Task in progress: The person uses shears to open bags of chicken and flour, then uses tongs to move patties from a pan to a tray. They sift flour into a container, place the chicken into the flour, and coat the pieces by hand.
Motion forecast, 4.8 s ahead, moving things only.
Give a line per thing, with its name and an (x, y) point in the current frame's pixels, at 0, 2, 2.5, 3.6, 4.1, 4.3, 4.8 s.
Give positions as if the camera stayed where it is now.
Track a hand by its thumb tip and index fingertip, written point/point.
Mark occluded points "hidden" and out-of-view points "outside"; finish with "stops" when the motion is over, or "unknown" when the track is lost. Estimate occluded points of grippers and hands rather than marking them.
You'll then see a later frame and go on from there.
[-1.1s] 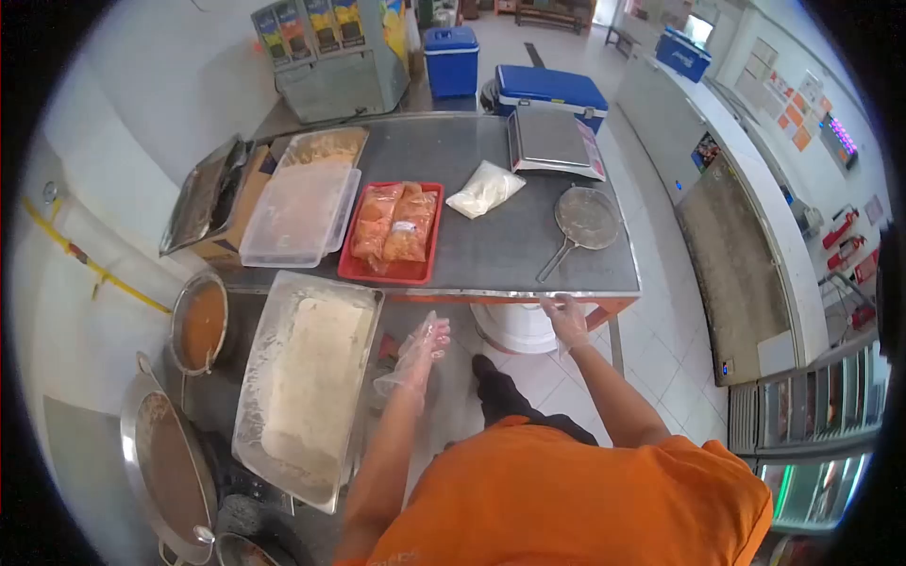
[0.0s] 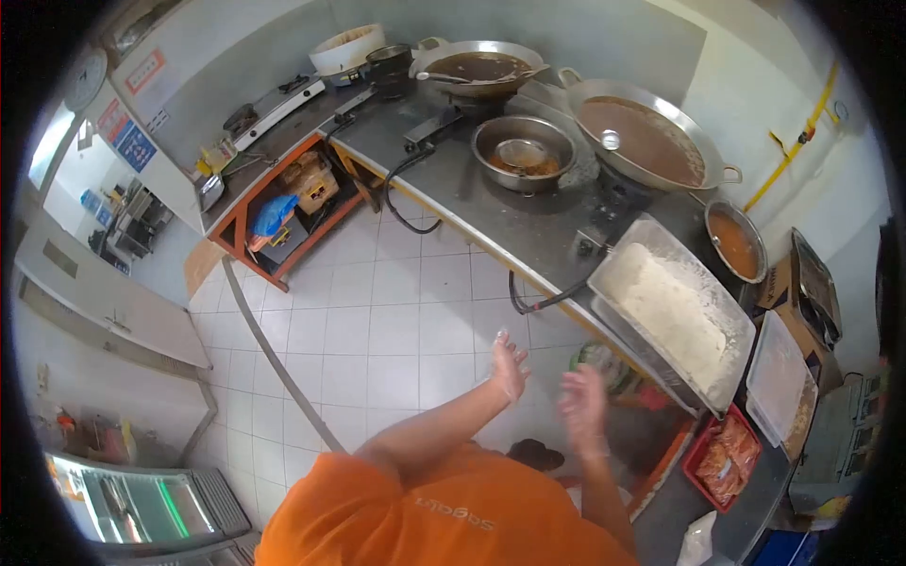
left hand: (502, 331)/(507, 337) outside unknown
right hand: (573, 391)/(584, 369) outside unknown

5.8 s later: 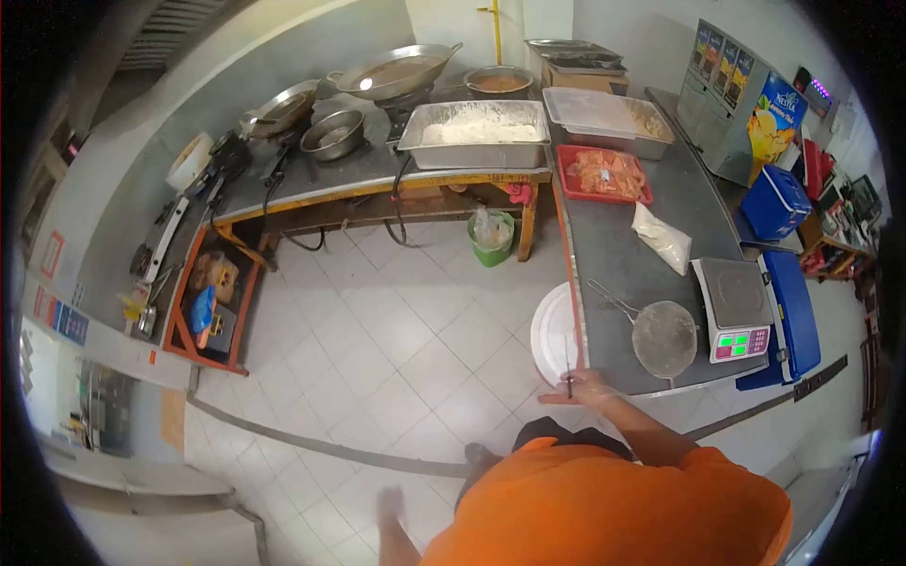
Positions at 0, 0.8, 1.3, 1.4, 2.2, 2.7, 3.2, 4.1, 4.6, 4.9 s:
black-handled shears: (569, 378) (595, 160) (593, 142) (595, 144) (612, 139) (627, 146) (627, 150) (607, 141) (628, 139) (624, 158)
labelled bag of chicken: (610, 180) (610, 180) (619, 184) (617, 183) (623, 189) (625, 187) (620, 195) stops
left hand: (397, 489)/(394, 491) (548, 179)/(547, 173) (599, 166)/(604, 163) (600, 166)/(605, 162) (597, 173)/(610, 168) (599, 173)/(611, 168) (597, 157)/(605, 146) (598, 154)/(595, 157) (593, 154)/(589, 158) (602, 149)/(598, 150)
right hand: (558, 391)/(558, 384) (594, 191)/(584, 195) (591, 174)/(582, 177) (592, 177)/(584, 178) (604, 160)/(598, 163) (625, 164)/(618, 165) (624, 167)/(615, 167) (596, 154)/(591, 154) (626, 148)/(621, 149) (618, 168)/(617, 174)

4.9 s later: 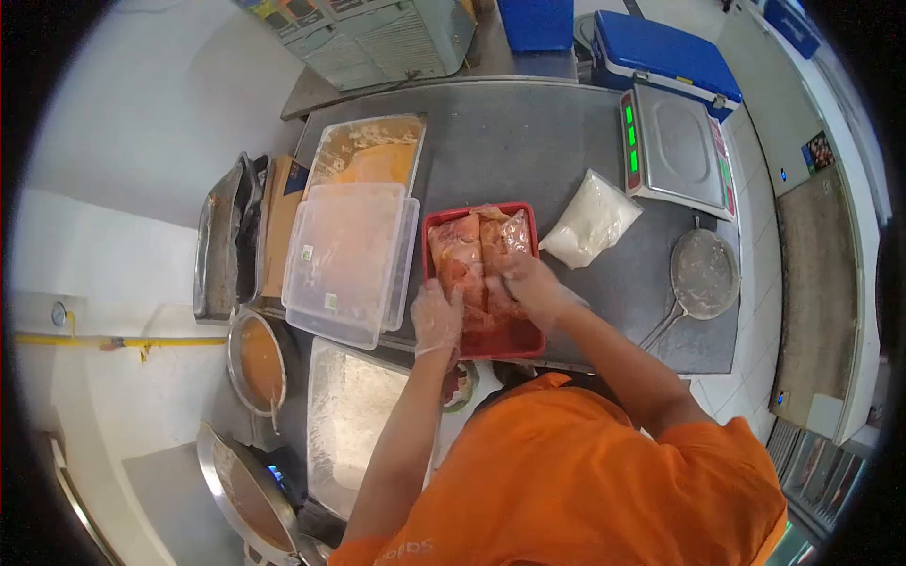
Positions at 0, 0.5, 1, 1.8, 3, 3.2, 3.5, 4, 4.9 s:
black-handled shears: (501, 272) hidden hidden (554, 399) hidden hidden hidden hidden hidden
steel flour container: (360, 422) (360, 422) (360, 422) (369, 450) (348, 525) (348, 525) hidden hidden hidden
left hand: (449, 289)/(444, 292) (436, 283)/(438, 285) (445, 340)/(449, 338) outside outside outside outside outside outside
right hand: (498, 278)/(506, 281) (579, 317)/(580, 317) (537, 305)/(530, 291) (427, 468)/(415, 456) outside outside outside outside outside

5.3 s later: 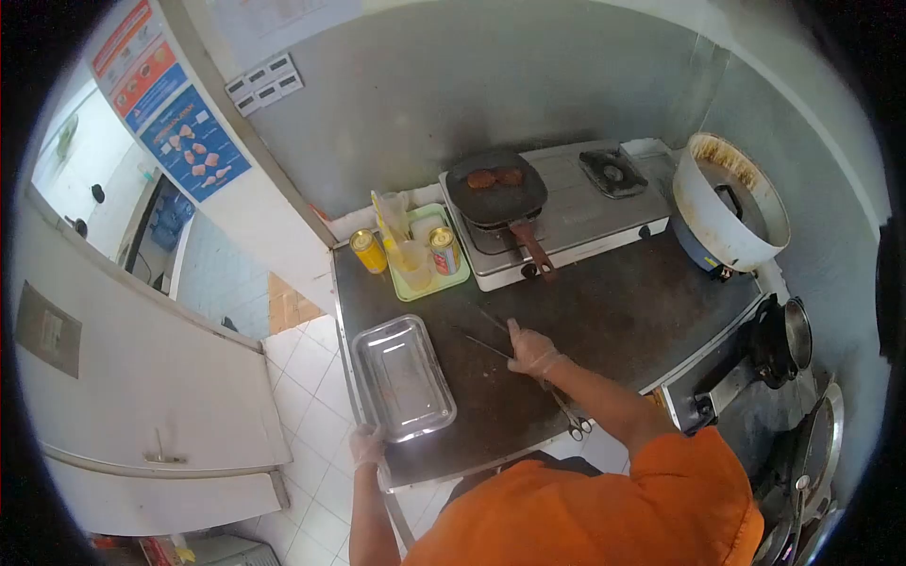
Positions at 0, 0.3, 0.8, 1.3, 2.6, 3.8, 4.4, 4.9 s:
long metal tongs: (507, 347) (501, 318) (535, 188) (558, 286) (520, 210) hidden hidden hidden
shallow steel tray: (403, 378) (399, 390) (425, 383) (475, 331) (448, 365) hidden hidden hidden
brown patty: (481, 180) (481, 180) (479, 179) (468, 313) (403, 358) hidden hidden hidden
brown patty: (510, 177) (510, 177) (510, 177) (510, 177) (430, 324) outside hidden hidden
left hand: (381, 429)/(375, 431) (381, 445)/(375, 443) (419, 434)/(417, 426) (458, 380)/(462, 375) (448, 422)/(450, 415) unknown
right hand: (512, 362)/(516, 320) (521, 342)/(520, 320) (536, 192)/(525, 173) (574, 286)/(556, 265) (527, 223)/(546, 215) outside unknown

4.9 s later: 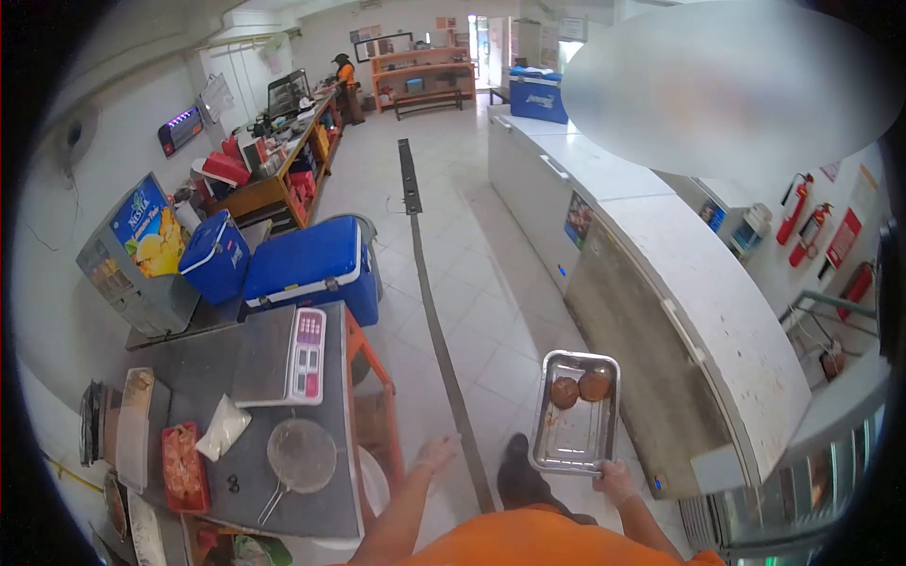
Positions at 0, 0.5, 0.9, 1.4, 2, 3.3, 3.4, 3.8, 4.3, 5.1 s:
shallow steel tray: (575, 413) (490, 230) (451, 178) (435, 157) (367, 132) (305, 121) (304, 118) (304, 118) (304, 118) hidden
brown patty: (563, 392) (472, 197) (433, 153) (422, 138) (356, 118) (302, 112) (301, 109) (301, 109) hidden hidden
brown patty: (595, 385) (486, 185) (444, 144) (431, 132) (362, 114) (307, 111) (306, 108) (306, 108) hidden hidden
left hand: (450, 445)/(449, 446) (403, 388)/(398, 397) (397, 266)/(390, 272) (369, 201)/(366, 208) (349, 191)/(348, 199) (331, 137)/(333, 140) (332, 136)/(334, 139) (341, 135)/(344, 137) (397, 134)/(397, 134) (426, 150)/(431, 156)
right hand: (595, 473)/(600, 470) (517, 251)/(522, 259) (473, 193)/(476, 193) (451, 164)/(454, 166) (381, 131)/(382, 131) (310, 118)/(310, 119) (311, 115)/(310, 117) (331, 143)/(330, 144) (327, 151)/(328, 153) (350, 186)/(344, 197)

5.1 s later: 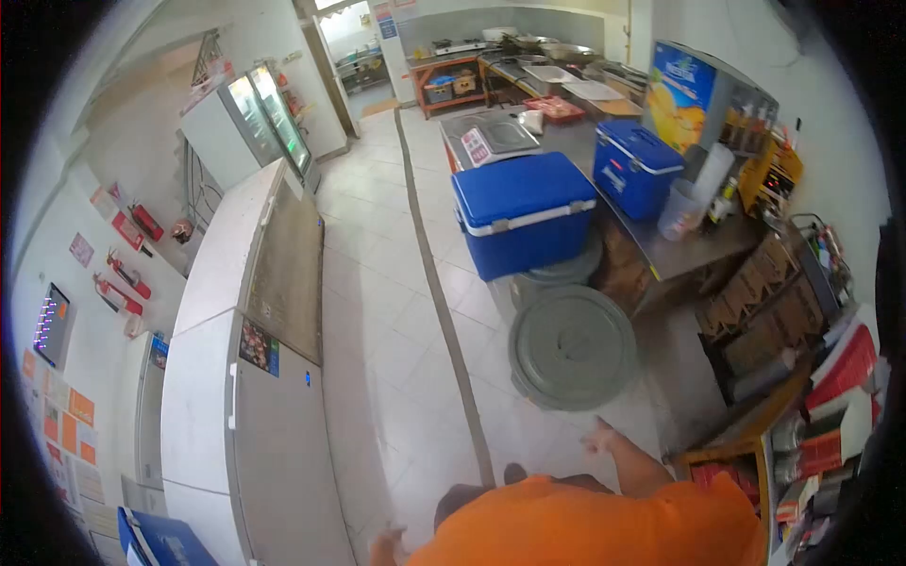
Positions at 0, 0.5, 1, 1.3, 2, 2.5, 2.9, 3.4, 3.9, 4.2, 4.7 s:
round mesh sieve: hidden (471, 129) (471, 129) (471, 129) (471, 129) (471, 129) (472, 129) (459, 122) (539, 89) (559, 58) (553, 62)
left hand: (406, 524)/(401, 519) (356, 404)/(356, 410) (341, 224)/(337, 230) (340, 221)/(339, 226) (381, 127)/(375, 130) (436, 96)/(431, 100) (481, 75)/(479, 78) (527, 71)/(530, 74) (530, 66)/(529, 68) (538, 50)/(539, 55) (538, 61)/(537, 63)
right hand: (580, 438)/(589, 424) (407, 273)/(415, 276) (406, 172)/(417, 175) (398, 131)/(407, 135) (437, 106)/(438, 109) (472, 106)/(472, 109) (488, 109)/(487, 115) (468, 105)/(467, 108) (509, 73)/(510, 74) (534, 56)/(535, 60) (558, 84)/(568, 89)

